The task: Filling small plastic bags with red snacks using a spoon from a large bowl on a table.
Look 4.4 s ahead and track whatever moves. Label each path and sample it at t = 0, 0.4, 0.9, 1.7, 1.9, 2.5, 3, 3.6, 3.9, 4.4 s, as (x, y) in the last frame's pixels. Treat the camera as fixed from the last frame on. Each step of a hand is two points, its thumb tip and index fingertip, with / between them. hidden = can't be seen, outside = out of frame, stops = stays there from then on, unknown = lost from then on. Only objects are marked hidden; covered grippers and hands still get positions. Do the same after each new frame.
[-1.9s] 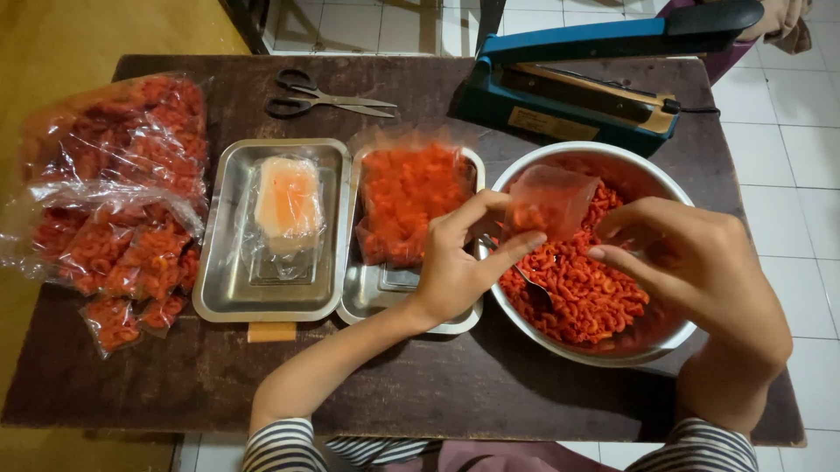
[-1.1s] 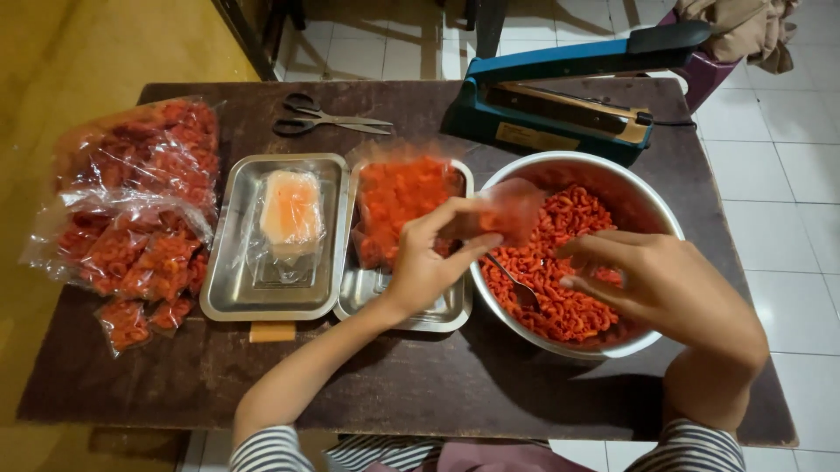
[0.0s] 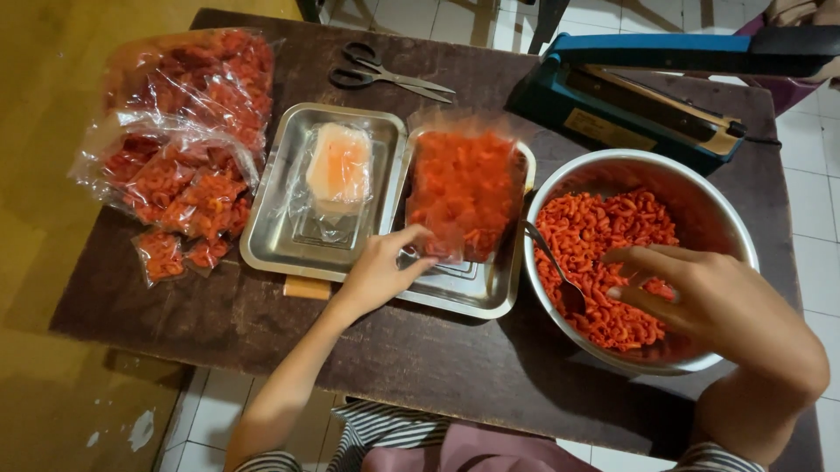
left hand: (436, 265)/(437, 242) (424, 254)/(430, 225) (419, 245)/(418, 210) (426, 238)/(427, 218) (420, 230)/(420, 211) (440, 244)/(433, 217) (423, 255)/(422, 213) (523, 269)/(510, 267) (552, 283)/(543, 261) (549, 312)/(548, 294)
right hand: (624, 298)/(606, 259) (619, 299)/(608, 261) (617, 296)/(604, 259) (616, 300)/(602, 260) (615, 300)/(599, 259) (630, 286)/(610, 253) (613, 275)/(592, 229) (611, 286)/(591, 242) (567, 269)/(565, 214) (553, 287)/(534, 232)

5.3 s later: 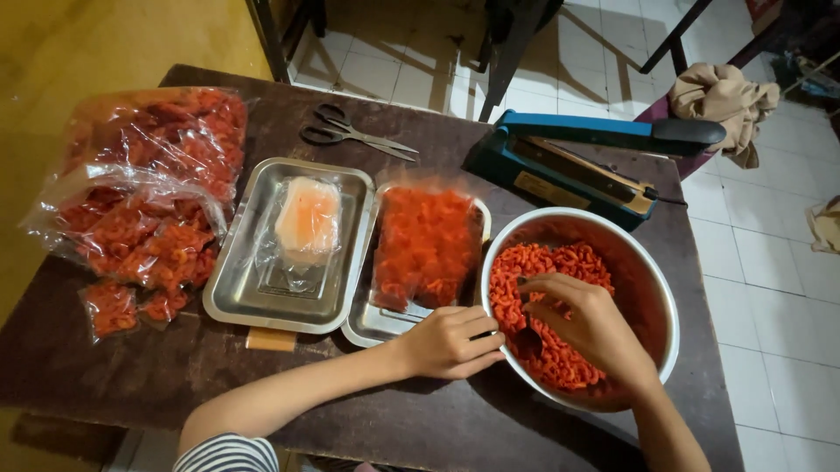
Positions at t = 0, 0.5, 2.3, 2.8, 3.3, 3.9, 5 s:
metal spoon: (528, 315) (548, 330) (545, 313) (544, 310) (545, 313) (553, 293) (560, 333)
left hand: (505, 353)/(501, 342) (510, 349)/(505, 334) (518, 382)/(605, 408) unknown
right hand: (528, 310)/(515, 292) (552, 329)/(538, 319) (589, 328)/(564, 308) (576, 327)/(563, 308) (581, 332)/(562, 308) (582, 312)/(575, 288) (598, 363)/(589, 330)

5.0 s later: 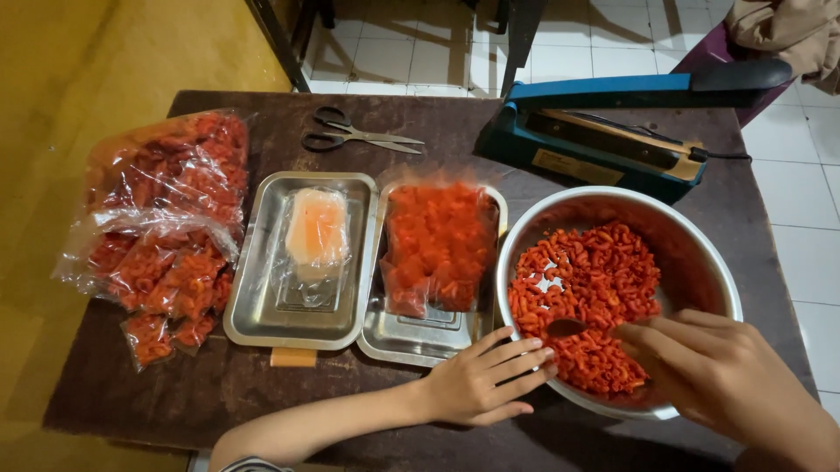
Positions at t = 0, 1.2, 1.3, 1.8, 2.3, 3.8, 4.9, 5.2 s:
metal spoon: (593, 328) (640, 247) (646, 257) (610, 312) (587, 345) (581, 329) (620, 319) (570, 329)
left hand: (535, 410)/(552, 372) (535, 411)/(555, 371) (535, 411)/(554, 369) (535, 412)/(555, 370) (536, 412)/(555, 371) (597, 468)/(602, 430) (558, 363)/(555, 293) (560, 367)/(556, 294)
right hand: (636, 368)/(621, 330) (662, 247)/(663, 252) (662, 255)/(673, 263) (615, 313)/(625, 320) (607, 349)/(591, 336) (617, 318)/(599, 301) (669, 337)/(640, 314) (598, 343)/(579, 319)

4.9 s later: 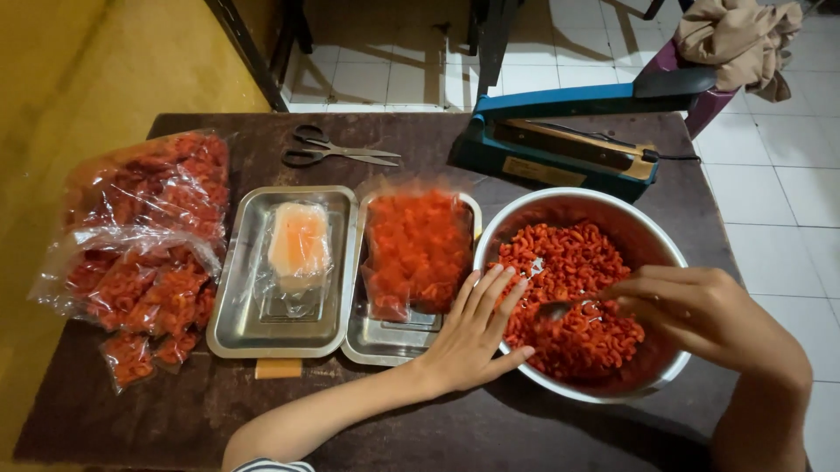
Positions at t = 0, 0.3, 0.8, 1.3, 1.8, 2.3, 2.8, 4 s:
metal spoon: (585, 302) (542, 315) (574, 255) (584, 227) (607, 329) (606, 242) (628, 244) (508, 300)
left hand: (534, 349)/(526, 283) (535, 353)/(527, 284) (536, 349)/(530, 283) (536, 351)/(532, 286) (537, 348)/(533, 286) (535, 348)/(537, 293) (537, 349)/(539, 296) (435, 368)/(436, 350)
right hand: (628, 314)/(603, 296) (567, 326)/(550, 306) (603, 264)/(587, 248) (606, 243)/(590, 225) (644, 328)/(617, 318) (640, 257)/(620, 233) (637, 243)/(655, 258) (498, 334)/(492, 324)

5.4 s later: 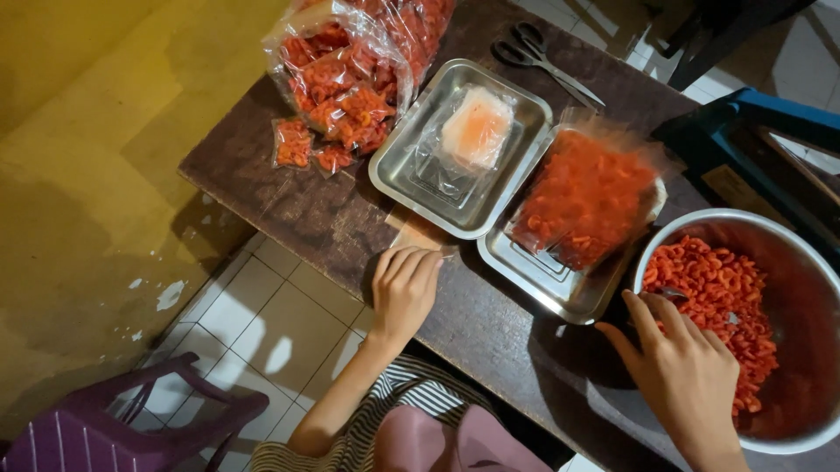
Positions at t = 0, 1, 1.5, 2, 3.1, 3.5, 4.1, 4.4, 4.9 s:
metal spoon: (652, 299) (652, 299) (652, 299) (652, 299) (652, 299) (652, 299) (665, 310) (682, 300) outside
small empty clear plastic bag: (427, 241) (710, 300) (761, 272) (766, 295) (744, 269) (750, 253) (746, 255) (752, 243) (742, 261)
left hand: (440, 260)/(441, 254) (714, 298)/(716, 285) (764, 283)/(764, 271) (744, 301)/(770, 291) (762, 287)/(769, 226) (767, 256)/(755, 254) (752, 260)/(742, 254) (750, 245)/(763, 240) (743, 272)/(743, 260)
right hand: (602, 321)/(630, 296) (724, 304)/(767, 263) (805, 315)/outside outside/(775, 283) (742, 301)/(795, 286) (754, 309)/outside (628, 338)/(637, 328) (651, 334)/(661, 328) outside

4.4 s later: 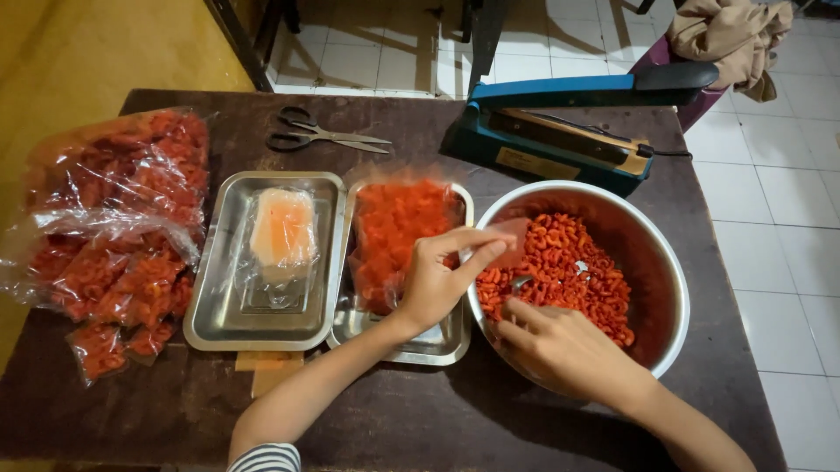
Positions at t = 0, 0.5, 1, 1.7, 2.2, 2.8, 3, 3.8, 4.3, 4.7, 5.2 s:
metal spoon: (513, 295) (655, 249) (644, 276) (608, 255) (582, 262) (652, 238) (640, 232) (565, 258) (569, 256) (578, 250) (565, 238)
small empty clear plastic bag: (503, 244) (513, 256) (511, 265) (504, 258) (530, 268) (518, 245) stops
left hand: (501, 248)/(511, 237) (519, 265)/(512, 256) (522, 269)/(513, 264) (523, 275)/(513, 208) (524, 277)/(527, 241) (504, 253)/(508, 229) (506, 250)/(511, 228) (509, 252)/(518, 237) stops
right hand: (500, 345)/(505, 334) (768, 280)/(718, 262) (767, 365)/(696, 311) (690, 254)/(660, 254) (663, 255)/(629, 259) (779, 234)/(748, 240) (728, 211)/(702, 227) (584, 238)/(569, 249) (604, 222)/(588, 238) (619, 213)/(603, 229) (590, 226)/(577, 234)

